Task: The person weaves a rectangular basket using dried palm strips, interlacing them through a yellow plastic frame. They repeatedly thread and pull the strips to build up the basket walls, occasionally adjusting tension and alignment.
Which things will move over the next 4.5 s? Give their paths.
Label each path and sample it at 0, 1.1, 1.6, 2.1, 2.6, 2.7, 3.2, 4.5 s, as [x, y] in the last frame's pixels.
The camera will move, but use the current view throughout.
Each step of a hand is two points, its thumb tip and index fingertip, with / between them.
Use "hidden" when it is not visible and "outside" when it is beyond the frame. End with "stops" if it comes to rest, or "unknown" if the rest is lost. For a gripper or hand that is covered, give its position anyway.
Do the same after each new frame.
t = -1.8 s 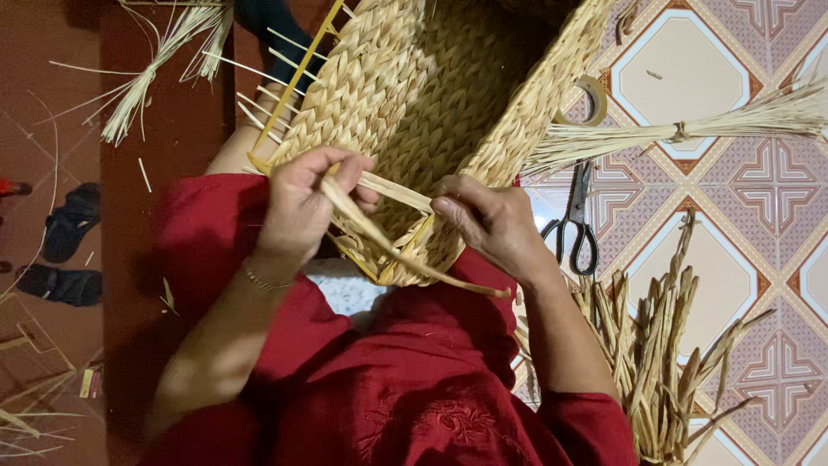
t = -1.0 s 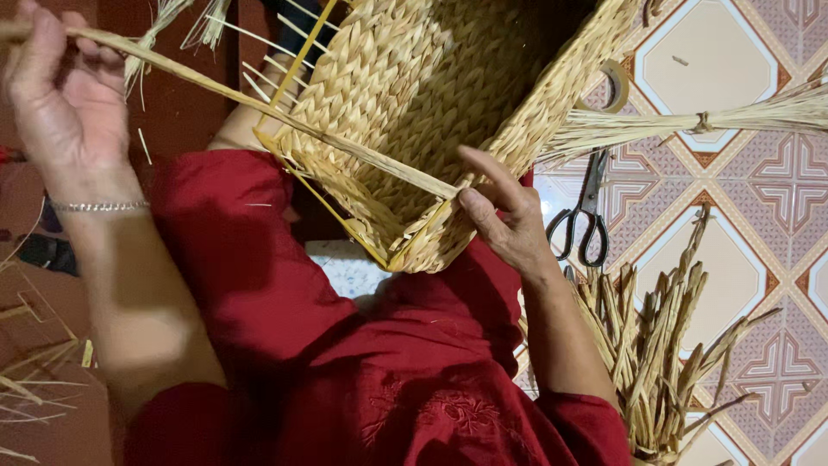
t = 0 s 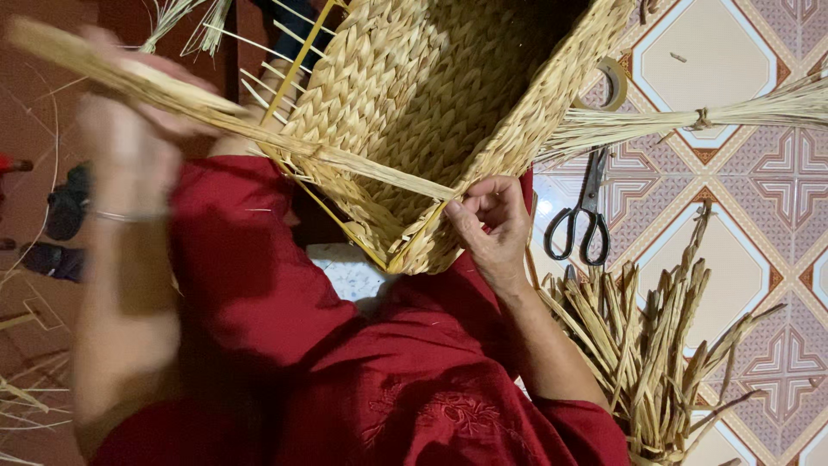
woven rectangular basket with yellow frame: [446, 91] [444, 84] stops
long dried palm strip: [233, 124] [342, 69] [309, 102] [444, 205] [507, 285] [506, 285] [458, 238] [404, 238]
left hand: [102, 53]/[178, 87] [433, 191]/[430, 178] [432, 194]/[435, 186] [435, 202]/[442, 186] [431, 208]/[436, 194] [427, 211]/[432, 191] [437, 213]/[433, 189] [393, 169]/[411, 173]
right hand: [454, 205]/[474, 192] [447, 204]/[457, 195] [451, 215]/[456, 206] [531, 283]/[527, 292] [581, 360]/[587, 360] [576, 361]/[588, 355] [473, 256]/[473, 237] [437, 202]/[435, 174]

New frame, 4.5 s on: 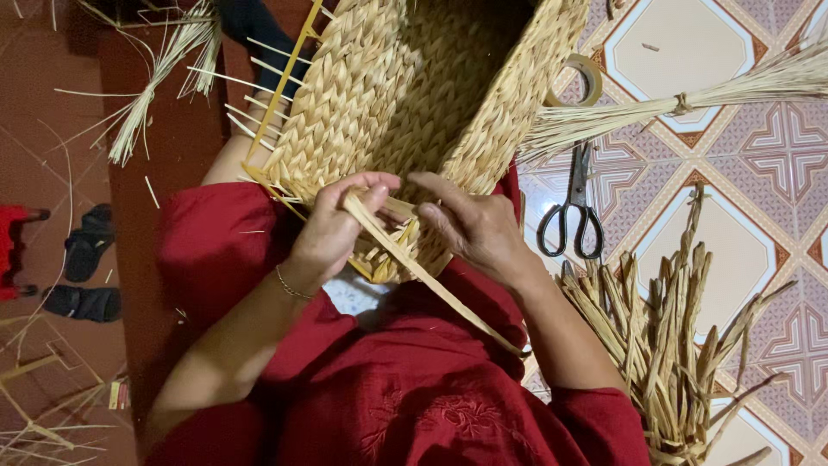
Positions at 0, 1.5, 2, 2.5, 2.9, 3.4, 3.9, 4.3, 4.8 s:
long dried palm strip: [395, 249] [204, 156] [271, 159] [310, 134] [369, 139] [314, 163] [431, 290] [494, 288] [493, 299]
left hand: [378, 184]/[397, 186] [26, 87]/[31, 94] [378, 201]/[381, 192] [404, 213]/[400, 194] [415, 218]/[405, 198] [407, 220]/[411, 211] [421, 224]/[421, 205] [417, 230]/[417, 206] [410, 232]/[405, 223]
right hand: [423, 210]/[419, 184] [424, 223]/[444, 211] [427, 225]/[440, 215] [427, 225]/[437, 217] [432, 223]/[434, 215] [430, 229]/[438, 224] [493, 281]/[494, 289] [568, 344]/[567, 344] [549, 309]/[556, 297]

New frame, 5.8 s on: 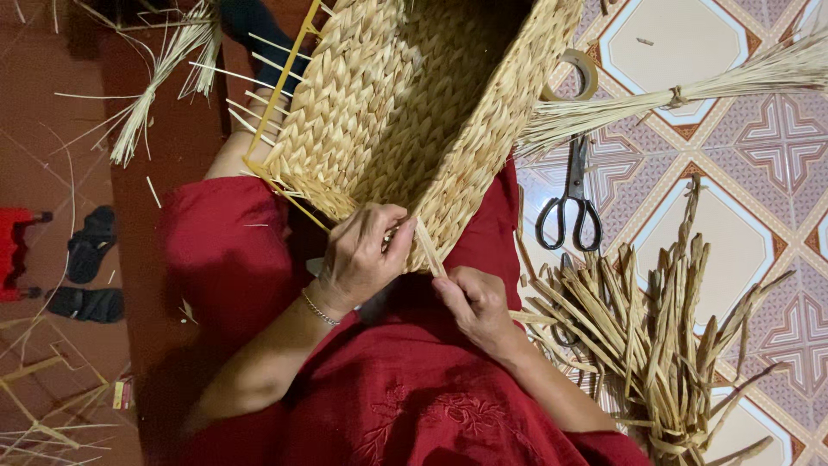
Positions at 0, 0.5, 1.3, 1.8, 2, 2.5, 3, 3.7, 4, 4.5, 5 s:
long dried palm strip: [446, 278] [394, 257] [247, 161] [205, 135] [222, 161] [281, 182] [310, 172] [363, 165] [316, 178] [340, 204] [418, 250]
left hand: [409, 222]/[404, 214] [397, 211]/[392, 224] [119, 104]/[129, 110] [119, 125]/[66, 71] [69, 116]/[37, 91] [355, 228]/[366, 204] [396, 230]/[382, 205] [410, 229]/[403, 214] [402, 229]/[402, 217] [399, 231]/[413, 223] [411, 227]/[416, 223]
right hand: [438, 283]/[451, 296] [432, 253]/[418, 246] [417, 217]/[415, 198] [419, 233]/[435, 221] [419, 233]/[432, 225] [427, 232]/[437, 224] [423, 233]/[432, 229] [412, 242]/[427, 227] [419, 244]/[428, 229] [426, 250]/[441, 248] [520, 311]/[516, 312]

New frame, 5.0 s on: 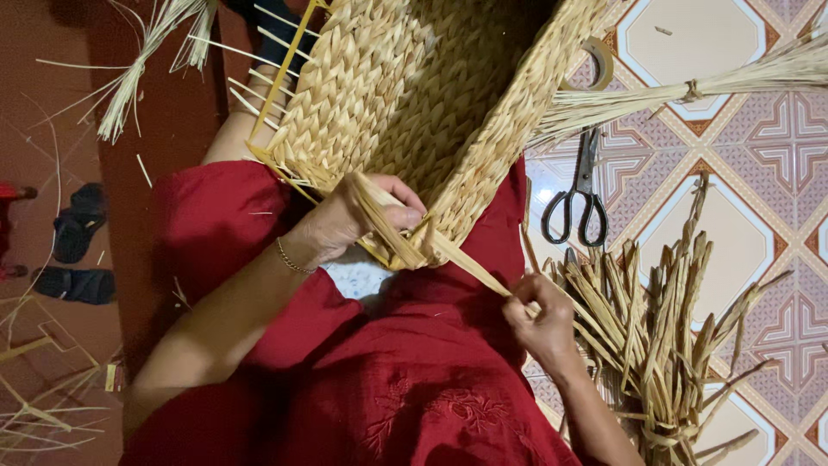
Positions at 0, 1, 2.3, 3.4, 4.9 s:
woven rectangular basket with yellow frame: [430, 80] [426, 78] [426, 68] outside outside
long dried palm strip: [420, 239] [460, 263] [459, 285] [452, 166] [365, 99]
left hand: [416, 218]/[420, 213] [420, 241]/[414, 211] [408, 215]/[403, 204] [434, 117]/[430, 100] [321, 33]/[346, 50]
right hand: [519, 303]/[516, 304] [479, 282]/[479, 256] [442, 219]/[487, 174] [467, 161]/[471, 150] [444, 118]/[445, 112]

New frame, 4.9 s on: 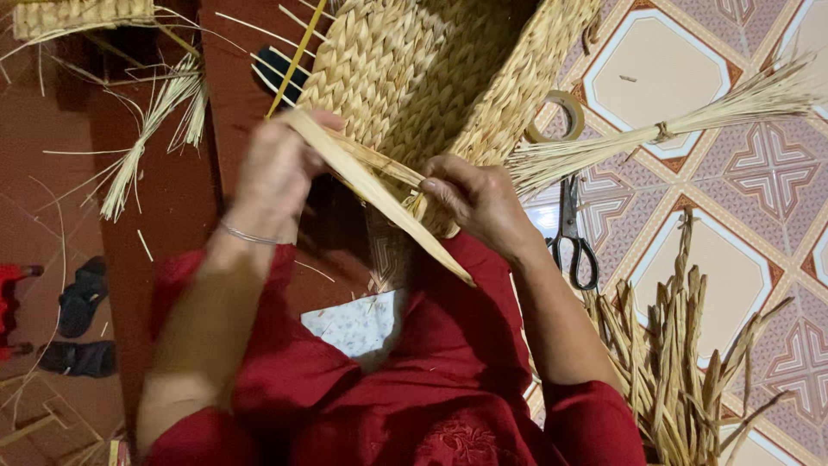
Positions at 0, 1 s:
long dried palm strip: [349, 171] [273, 118]
left hand: [304, 113]/[328, 126] [147, 51]/[129, 24]
right hand: [425, 184]/[426, 177] [432, 193]/[447, 185]

